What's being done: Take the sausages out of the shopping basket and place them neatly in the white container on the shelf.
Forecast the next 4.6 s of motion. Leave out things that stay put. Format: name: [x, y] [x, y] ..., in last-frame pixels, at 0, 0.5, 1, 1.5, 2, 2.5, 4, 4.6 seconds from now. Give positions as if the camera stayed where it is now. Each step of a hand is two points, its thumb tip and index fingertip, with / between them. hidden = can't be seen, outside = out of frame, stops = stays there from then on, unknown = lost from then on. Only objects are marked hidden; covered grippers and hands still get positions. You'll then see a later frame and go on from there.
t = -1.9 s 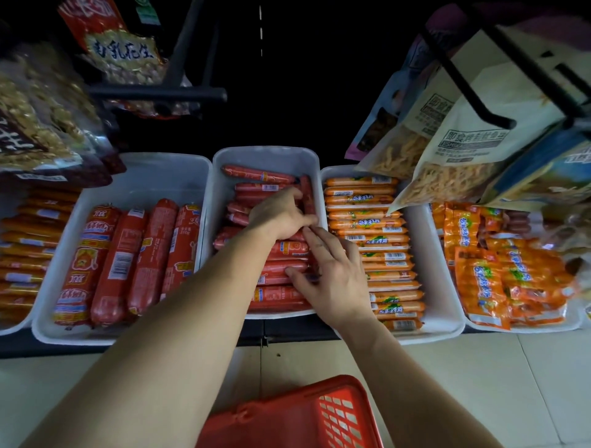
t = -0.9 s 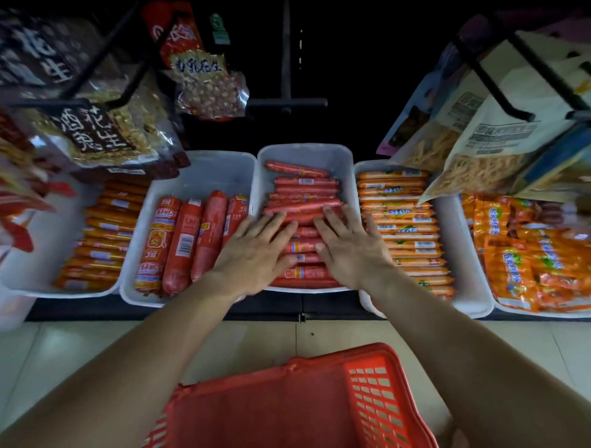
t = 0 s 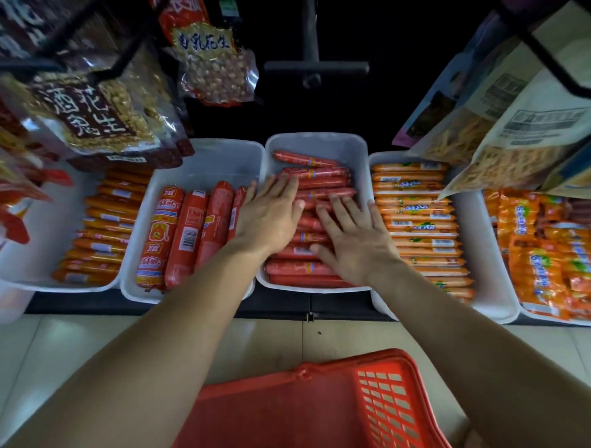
thin red sausage: [321, 194] [323, 184] [319, 174] [313, 170] hidden hidden hidden hidden
thin red sausage: [307, 160] [307, 160] [307, 160] [318, 159] [310, 161] [317, 161] stops
left hand: [302, 199]/[294, 172] [306, 219]/[302, 187] [300, 198]/[293, 176] [307, 179]/[289, 150] [304, 197]/[302, 170] [295, 212]/[296, 188] [231, 274]/[256, 245] [295, 238]/[287, 214]
right hand: [314, 239]/[321, 200] [329, 244]/[326, 209] [340, 226]/[324, 187] [319, 212]/[328, 174] [322, 184]/[330, 159] [329, 199]/[333, 171] [260, 277]/[271, 281] [329, 237]/[328, 202]

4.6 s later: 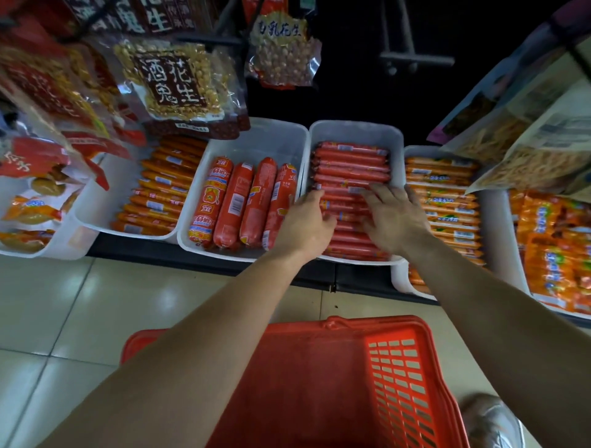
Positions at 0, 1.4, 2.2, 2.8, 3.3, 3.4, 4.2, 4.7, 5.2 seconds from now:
left hand: [333, 212]/[327, 191] [352, 175]/[322, 163] [345, 160]/[330, 151] [351, 158]/[334, 145] [342, 184]/[341, 155] [341, 188]/[348, 170] [342, 212]/[347, 184] [344, 223]/[352, 189] [303, 214]/[317, 199]
right hand: [360, 216]/[362, 185] [355, 199]/[367, 162] [353, 195]/[368, 161] [353, 193]/[366, 153] [360, 175]/[369, 154] [361, 182]/[369, 159] [358, 234]/[359, 195] [363, 228]/[362, 195] [355, 240]/[357, 230]

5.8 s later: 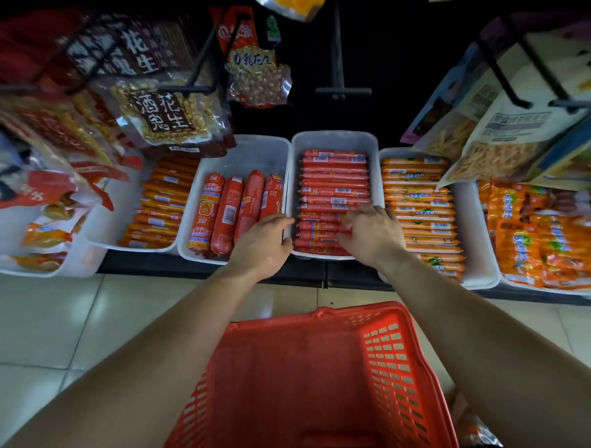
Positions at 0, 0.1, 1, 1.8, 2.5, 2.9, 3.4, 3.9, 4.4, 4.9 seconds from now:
thick red sausage: [249, 208] [249, 208] [247, 211] [255, 226] [253, 228] [252, 228] [251, 221] [250, 221] [249, 223] [248, 225]
thick red sausage: [271, 200] [271, 200] [258, 202] [261, 229] [255, 224] [255, 224] [258, 226] [255, 227] [254, 226] [256, 218]
left hand: [289, 235]/[292, 215] [282, 249]/[285, 229] [216, 261]/[202, 221] [216, 263]/[201, 221] [217, 262]/[202, 221] [217, 262]/[200, 220] [249, 266]/[234, 214] stops
right hand: [337, 232]/[344, 223] [342, 238]/[347, 231] [240, 239]/[252, 198] [220, 198]/[241, 177] [186, 191]/[215, 177] [189, 194]/[212, 177] [241, 190]/[267, 187] [238, 190]/[255, 176] [233, 185]/[252, 188] [221, 193]/[238, 179]

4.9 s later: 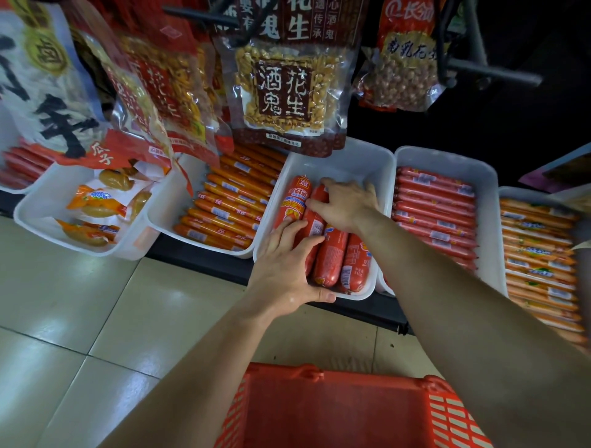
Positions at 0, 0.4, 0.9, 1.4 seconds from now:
left hand: [337, 296]/[321, 229] [339, 294]/[299, 224] [338, 286]/[282, 217] [351, 291]/[316, 226]
right hand: [308, 198]/[323, 184] [348, 244]/[369, 206] [354, 256]/[381, 217] [389, 278]/[412, 232]

